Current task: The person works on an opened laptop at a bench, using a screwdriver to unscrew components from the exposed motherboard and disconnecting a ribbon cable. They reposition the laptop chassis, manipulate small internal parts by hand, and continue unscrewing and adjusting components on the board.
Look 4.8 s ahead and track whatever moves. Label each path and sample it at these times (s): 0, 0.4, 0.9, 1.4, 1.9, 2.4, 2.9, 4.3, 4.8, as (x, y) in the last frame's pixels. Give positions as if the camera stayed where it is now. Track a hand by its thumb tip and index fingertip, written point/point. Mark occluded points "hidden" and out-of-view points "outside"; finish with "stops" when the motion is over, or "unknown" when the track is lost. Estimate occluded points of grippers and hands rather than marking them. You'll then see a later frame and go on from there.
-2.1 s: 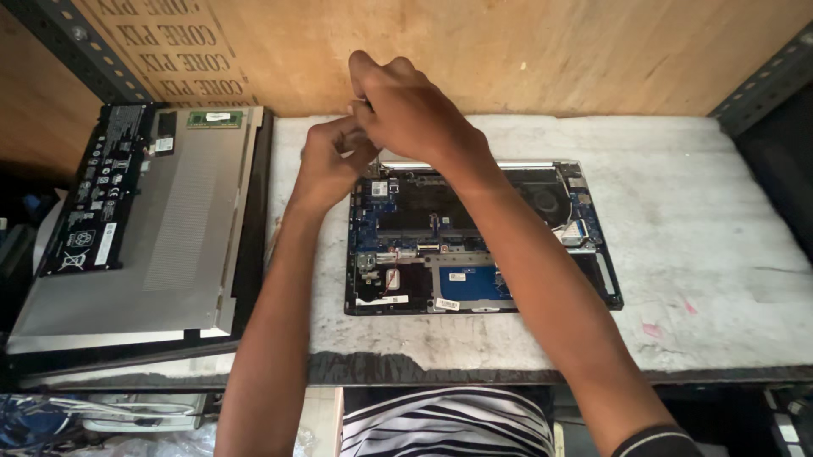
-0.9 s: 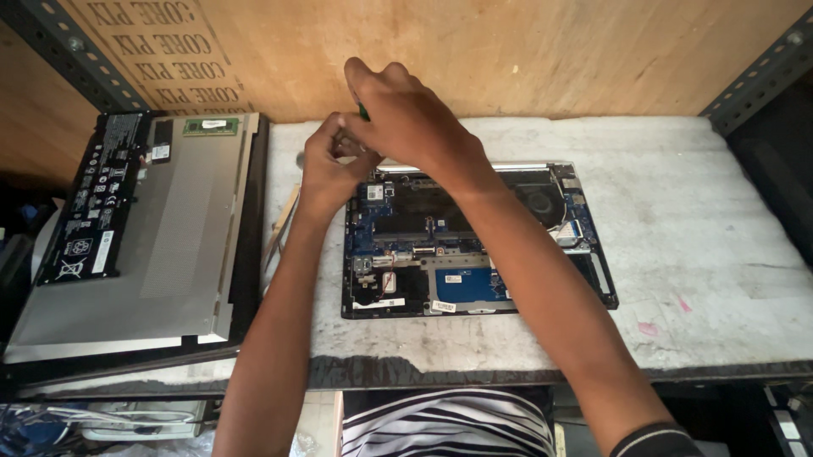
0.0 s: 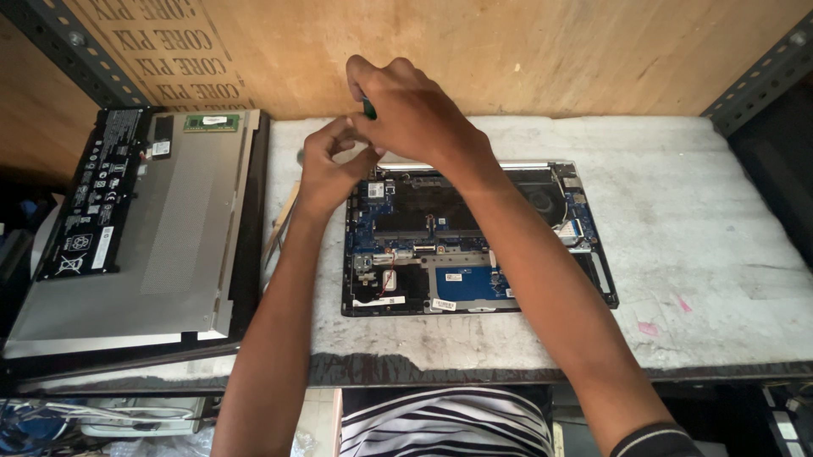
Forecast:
black and green screwdriver: (370, 114) (371, 115) (371, 115) (370, 115) (370, 115) (374, 110) (382, 98) (684, 120) (661, 240)
left hand: (378, 149)/(375, 137) (374, 152)/(377, 137) (372, 151)/(379, 138) (371, 149)/(374, 135) (374, 153)/(367, 133) (353, 148)/(365, 132) (363, 153)/(381, 144) (366, 141)/(365, 137) (368, 145)/(366, 138)
right hand: (356, 124)/(367, 95) (356, 127)/(369, 94) (367, 128)/(367, 98) (358, 122)/(363, 94) (353, 119)/(364, 92) (367, 115)/(370, 90) (377, 96)/(380, 73) (693, 139)/(735, 146) (662, 262)/(681, 257)

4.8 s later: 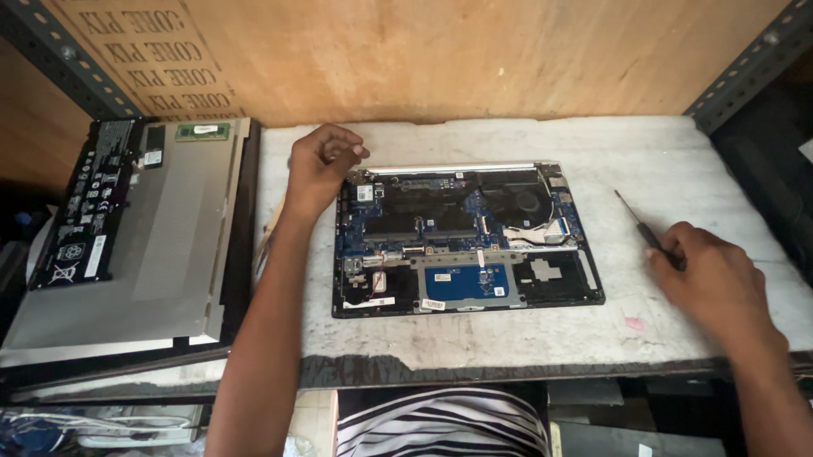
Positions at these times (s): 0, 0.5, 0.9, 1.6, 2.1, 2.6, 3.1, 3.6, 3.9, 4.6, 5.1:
left hand: (360, 151)/(357, 143) (386, 161)/(383, 154) (405, 171)/(403, 173) (410, 187)/(405, 190) (362, 171)/(362, 171) (356, 189)/(358, 190) (365, 184)/(358, 181) stops
right hand: (653, 259)/(671, 253) (474, 194)/(476, 181) (413, 182)/(412, 167) (412, 191)/(410, 182) (471, 136)/(475, 132) (473, 137)/(479, 135) (461, 157)/(463, 152) (459, 177)/(459, 176) stops

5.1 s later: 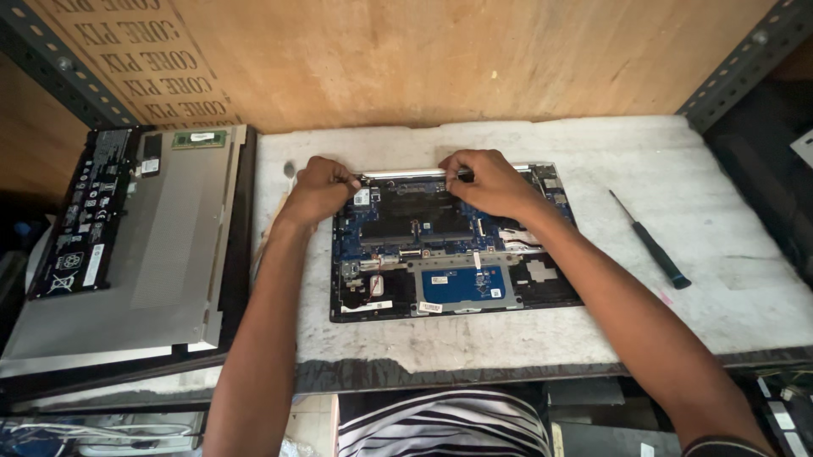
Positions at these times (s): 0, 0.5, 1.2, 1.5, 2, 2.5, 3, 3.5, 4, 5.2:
small Wi-Fi card with white label: (362, 197) (362, 197) (362, 199) (362, 199) (363, 200) (361, 198) (354, 184) (420, 203) (422, 206) (417, 196)
left hand: (363, 184)/(357, 184) (357, 185)/(359, 183) (368, 193)/(364, 191) (368, 194)/(367, 190) (369, 194)/(367, 192) (373, 191)/(370, 188) (354, 175)/(353, 173) (413, 205)/(425, 194) (417, 209)/(426, 202) (403, 201)/(420, 184)
right hand: (451, 184)/(453, 184) (450, 184)/(454, 184) (450, 186)/(453, 184) (449, 188)/(452, 185) (449, 188)/(450, 184) (447, 189)/(450, 187) (450, 190)/(453, 188) (429, 193)/(431, 190) (429, 201)/(423, 198) (431, 201)/(426, 196)

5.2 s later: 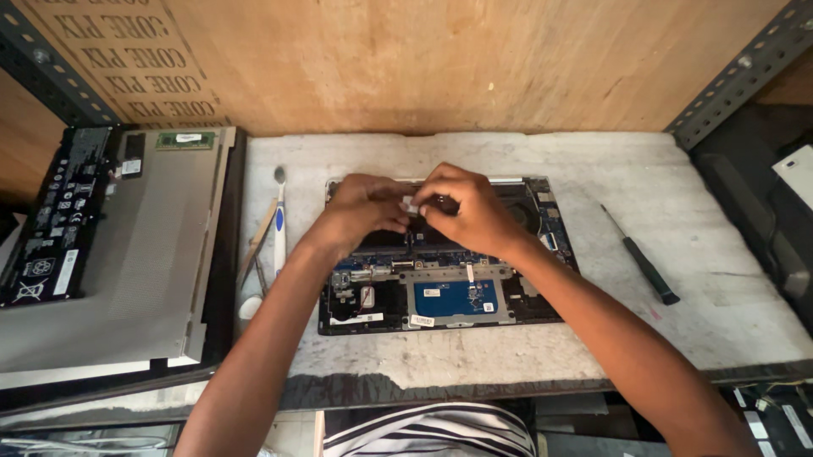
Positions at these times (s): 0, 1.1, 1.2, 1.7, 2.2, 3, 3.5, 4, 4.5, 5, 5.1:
black and green screwdriver: (639, 255) (639, 255) (640, 253) (644, 246) (461, 172) (455, 189) (460, 182) (474, 160) (473, 162) (473, 164) (479, 160)
small Wi-Fi card with white label: (409, 204) (371, 167) (370, 168) (367, 165) (372, 173) (380, 176) (384, 181) (416, 211) (411, 205) stops
left hand: (395, 208)/(412, 192) (365, 174)/(370, 156) (366, 173)/(370, 157) (361, 173)/(367, 155) (365, 178)/(372, 162) (376, 182)/(381, 167) (377, 188)/(384, 171) (400, 213)/(419, 197) (400, 201)/(414, 195) stops
right hand: (423, 210)/(419, 204) (502, 249)/(501, 227) (577, 257)/(588, 229) (647, 254)/(659, 241) (465, 146)/(472, 146) (457, 165)/(463, 165) (466, 153)/(472, 153) (488, 132)/(496, 133) (491, 131)/(499, 132) (490, 132)/(496, 133) (499, 130)/(507, 129)

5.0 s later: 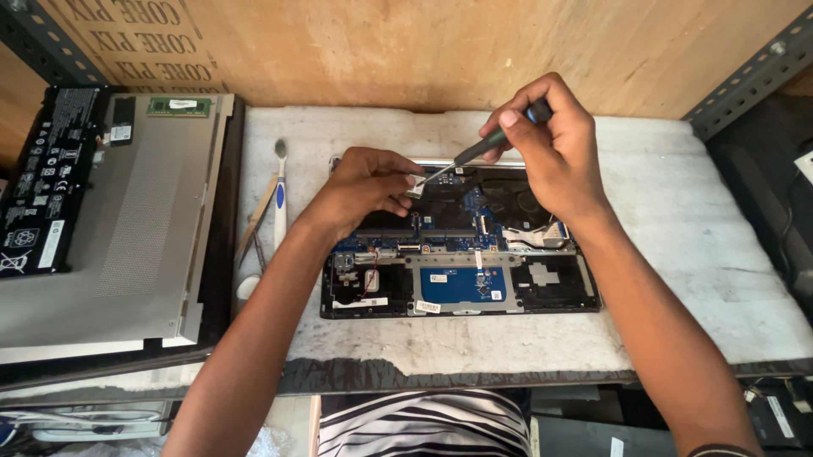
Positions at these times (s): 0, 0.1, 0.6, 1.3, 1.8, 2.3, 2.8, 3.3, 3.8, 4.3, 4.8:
black and green screwdriver: (484, 146) (490, 142) (604, 253) (617, 255) stops
small Wi-Fi card with white label: (415, 185) (414, 185) (393, 187) (386, 184) (407, 190) (414, 194) (421, 191) (418, 196) hidden hidden hidden
left hand: (410, 183)/(420, 176) (406, 181)/(416, 174) (383, 186)/(393, 177) (374, 183)/(385, 173) (397, 188)/(407, 181) (395, 193)/(415, 186) (410, 183)/(401, 188) (423, 207)/(394, 202) (403, 193)/(376, 191) (275, 150)/(246, 147) (149, 149)/(109, 143)
right hand: (506, 112)/(511, 113) (516, 110)/(523, 110) (619, 267)/(633, 261) (734, 325)/(789, 312) (430, 214)/(434, 168) (415, 212)/(424, 167) (419, 208)/(430, 160) (422, 218)/(430, 169) (425, 223)/(440, 165) (441, 210)/(457, 159) (444, 210)/(455, 183)

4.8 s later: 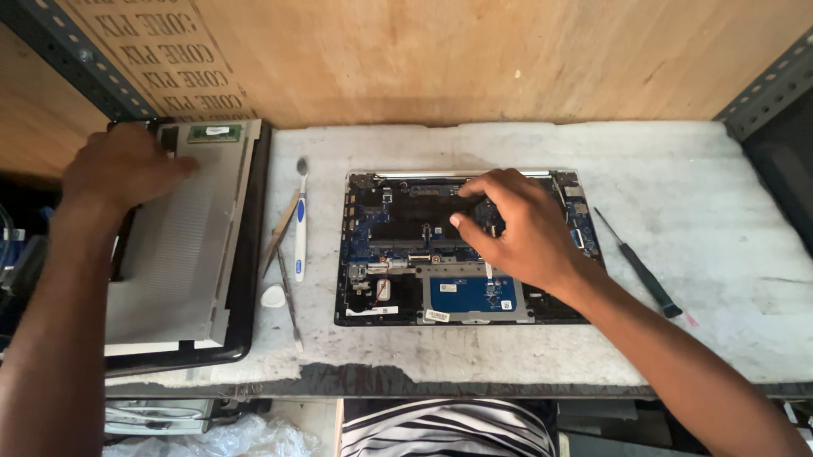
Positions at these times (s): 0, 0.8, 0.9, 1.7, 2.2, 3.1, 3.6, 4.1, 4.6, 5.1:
left hand: (192, 171)/(158, 167) (176, 179)/(130, 175) (174, 183)/(132, 179) (173, 182)/(129, 177) (171, 179)/(131, 170) (228, 132)/(213, 127) (352, 131)/(358, 119) (338, 145)/(342, 136) (333, 148)/(337, 142) (328, 146)/(335, 140)
right hand: (457, 220)/(467, 194) (460, 221)/(470, 196) (460, 222)/(470, 196) (456, 224)/(468, 204) (456, 227)/(468, 205) (522, 170)/(538, 151) (588, 144)/(603, 133) (605, 149)/(619, 138) (626, 156)/(644, 146) (625, 159)/(642, 148)

